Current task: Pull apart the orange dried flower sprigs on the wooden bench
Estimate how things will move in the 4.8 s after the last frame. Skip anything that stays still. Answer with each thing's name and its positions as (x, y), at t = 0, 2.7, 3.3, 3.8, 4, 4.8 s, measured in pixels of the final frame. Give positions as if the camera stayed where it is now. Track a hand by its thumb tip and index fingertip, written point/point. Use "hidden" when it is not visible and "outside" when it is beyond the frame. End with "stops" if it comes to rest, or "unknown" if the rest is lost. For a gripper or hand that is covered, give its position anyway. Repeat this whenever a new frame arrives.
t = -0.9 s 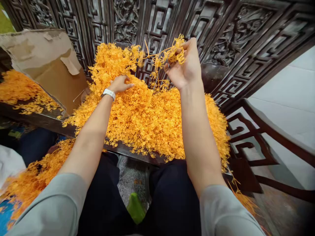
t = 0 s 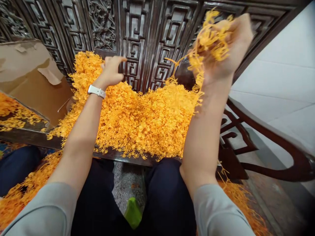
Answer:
orange dried flower sprig: (208, 45) (139, 64) (122, 68) (135, 62) (137, 65) (142, 64)
left hand: (129, 77)/(129, 60) (147, 50)/(139, 53) (128, 50)/(119, 58) (141, 28)/(129, 48) (150, 36)/(135, 52) (143, 31)/(138, 45)
right hand: (229, 20)/(224, 38) (136, 40)/(142, 61) outside/(190, 30) (130, 69)/(146, 79) (134, 69)/(154, 72) (138, 61)/(151, 69)

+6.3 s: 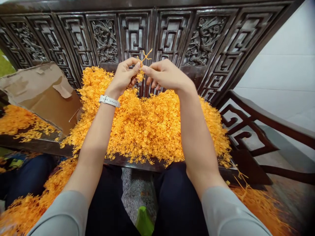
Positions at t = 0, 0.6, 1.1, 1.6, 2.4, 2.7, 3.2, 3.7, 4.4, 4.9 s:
orange dried flower sprig: (142, 66) (145, 64) (148, 63) (148, 70) (148, 79) (148, 81) (147, 62) (143, 61) (138, 60) (136, 66)
right hand: (139, 71)/(148, 80) (178, 94)/(182, 98) (140, 71)/(154, 81) (151, 88)/(159, 88) (143, 75)/(150, 76) (143, 82)/(151, 82) (146, 73)/(149, 84) (155, 12)/(158, 39) (135, 78)/(143, 78) (153, 83)/(162, 86)

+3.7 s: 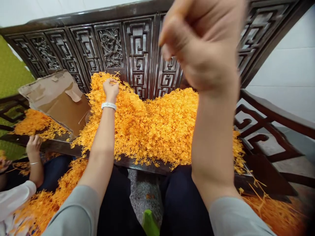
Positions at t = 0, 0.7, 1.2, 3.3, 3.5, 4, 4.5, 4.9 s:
orange dried flower sprig: (147, 65) (142, 65) (140, 70) (152, 88) (137, 87) (153, 75) (177, 87) (172, 92)
right hand: (154, 26)/(159, 48) (139, 82)/(147, 82) (154, 88)/(164, 90) (153, 111)/(159, 115) (146, 124)/(150, 129) (160, 98)/(163, 96) (175, 83)/(173, 97) (172, 87)/(168, 104)

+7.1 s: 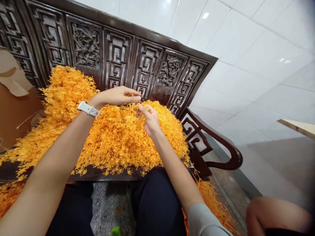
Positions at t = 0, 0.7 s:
orange dried flower sprig: (125, 90) (136, 105)
right hand: (140, 105)/(142, 109) (133, 117)/(134, 112)

